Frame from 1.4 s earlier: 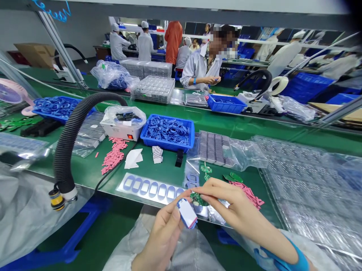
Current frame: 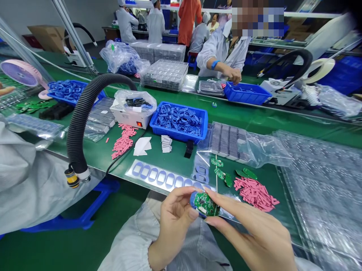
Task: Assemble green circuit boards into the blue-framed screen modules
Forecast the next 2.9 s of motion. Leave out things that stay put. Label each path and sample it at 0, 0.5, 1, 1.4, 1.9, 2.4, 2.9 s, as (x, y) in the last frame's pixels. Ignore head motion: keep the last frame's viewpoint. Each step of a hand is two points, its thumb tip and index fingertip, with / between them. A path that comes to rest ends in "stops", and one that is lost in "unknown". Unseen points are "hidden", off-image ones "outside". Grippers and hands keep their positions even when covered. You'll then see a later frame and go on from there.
green circuit board: (206, 203) (205, 206) (198, 203) (202, 211) (203, 218) (202, 212) (205, 210)
blue-framed screen module: (198, 203) (197, 204) (195, 199) (202, 206) (203, 213) (202, 205) (205, 201)
left hand: (197, 212)/(194, 191) (198, 214)/(197, 192) (198, 212)/(194, 195) (199, 210)/(201, 199) (200, 219)/(208, 204) (197, 204)/(202, 199) (202, 219)/(204, 196)
right hand: (213, 217)/(210, 198) (212, 216)/(208, 200) (213, 214)/(205, 200) (205, 211)/(203, 203) (204, 215)/(202, 212) (206, 207)/(203, 208) (210, 220)/(210, 201)

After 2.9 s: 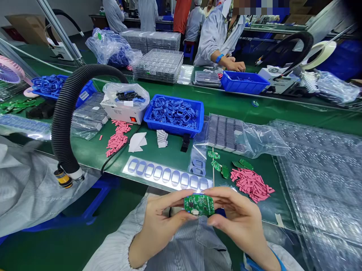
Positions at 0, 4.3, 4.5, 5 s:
dark glass screen: hidden (187, 149) (191, 152) (202, 221)
left hand: (197, 213)/(198, 192) (175, 221)/(181, 229) (176, 203)/(186, 208) (201, 229)/(215, 226)
right hand: (204, 215)/(204, 196) (187, 148)/(190, 152) (191, 152)/(194, 157) (209, 211)/(213, 214)

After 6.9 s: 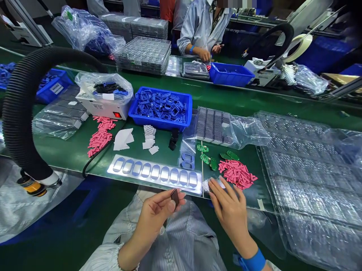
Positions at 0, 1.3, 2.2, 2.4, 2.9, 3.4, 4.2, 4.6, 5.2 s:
dark glass screen: (175, 196) (193, 226) (194, 218) (184, 194) (189, 196) (184, 193) (206, 173) (205, 173) (210, 202)
blue plastic frame: hidden hidden hidden hidden hidden hidden hidden (157, 108) (188, 201)
left hand: (177, 200)/(179, 190) (195, 245)/(201, 217) (201, 233)/(199, 209) (186, 200)/(189, 190) (195, 208)/(184, 173) (189, 204)/(188, 169) (162, 109)/(162, 107) (158, 105)/(162, 103) (195, 194)/(198, 185)
right hand: (213, 194)/(211, 183) (204, 213)/(201, 220) (204, 213)/(201, 219) (221, 204)/(220, 206) (215, 194)/(211, 186) (187, 198)/(185, 186) (204, 177)/(203, 171) (205, 175)/(205, 170) (214, 214)/(216, 195)

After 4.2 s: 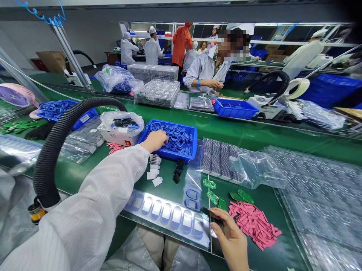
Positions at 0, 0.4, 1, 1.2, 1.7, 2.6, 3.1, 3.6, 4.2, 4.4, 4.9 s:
dark glass screen: (214, 217) (213, 216) (216, 265) outside outside (145, 235) (125, 240) outside outside outside (166, 267)
blue plastic frame: hidden (165, 140) (190, 258) outside outside (145, 235) (125, 240) outside outside outside (166, 269)
white backlight panel: (157, 181) (157, 181) (157, 181) (157, 181) (157, 181) (157, 181) (158, 186) (160, 251) (175, 264) (175, 263) (181, 261)
left hand: (170, 140)/(169, 138) (165, 138)/(170, 136) (197, 249)/(203, 237) (188, 261)/outside (163, 266)/(183, 265) (139, 238)/(149, 222) (118, 241)/(134, 227) (129, 267)/(156, 269) outside outside (159, 250)/(176, 254)
right hand: (211, 221)/(211, 214) (213, 220)/(213, 212) outside/(223, 256) outside outside/(195, 267) (162, 213)/(163, 206) (157, 188)/(160, 182) (168, 260)/(157, 236) (175, 270)/(170, 254) (180, 270)/(180, 259) (226, 248)/(223, 242)

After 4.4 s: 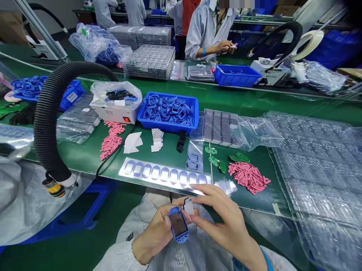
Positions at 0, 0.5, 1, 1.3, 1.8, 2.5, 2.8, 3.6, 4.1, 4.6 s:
dark glass screen: (179, 224) (180, 212) (154, 230) (72, 248) (41, 264) (76, 226) (76, 213) (112, 236) (158, 228) (167, 220)
blue plastic frame: (179, 224) (180, 213) (154, 232) (72, 250) (41, 264) (76, 227) (76, 213) (112, 237) (158, 229) (167, 221)
white backlight panel: (189, 207) (193, 206) (173, 214) (130, 208) (79, 200) (83, 195) (92, 204) (151, 216) (194, 208) (187, 224)
left hand: (171, 216)/(190, 220) (173, 201)/(187, 203) (143, 218)/(165, 224) (53, 255)/(89, 237) (33, 251)/(55, 241) (78, 217)/(81, 218) (75, 208)/(81, 201) (96, 240)/(121, 219) (145, 234)/(162, 209) (160, 233)/(166, 205)
right hand: (192, 212)/(192, 204) (227, 195)/(224, 192) (181, 207)/(171, 216) (132, 208)/(122, 203) (82, 199)/(77, 203) (86, 191)/(82, 195) (92, 202)/(91, 204) (156, 213)/(148, 213) (202, 204)/(183, 198) (191, 239)/(191, 223)

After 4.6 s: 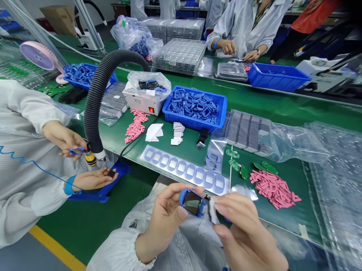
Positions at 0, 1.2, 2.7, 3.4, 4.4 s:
blue plastic frame: (192, 202) (201, 204) (194, 201) (205, 200) (211, 199)
white backlight panel: (213, 210) (201, 202) (193, 199) (205, 198) (211, 198)
pink connector strip: hidden hidden (257, 170) (218, 207) (223, 205)
left hand: (186, 211)/(191, 189) (194, 202)/(202, 189) (189, 195)/(194, 190) (199, 193)/(208, 191) (207, 204)/(211, 187)
right hand: (214, 225)/(217, 210) (215, 218)/(212, 222) (261, 168)/(261, 171) (231, 205)/(221, 205) (216, 213)/(224, 194)

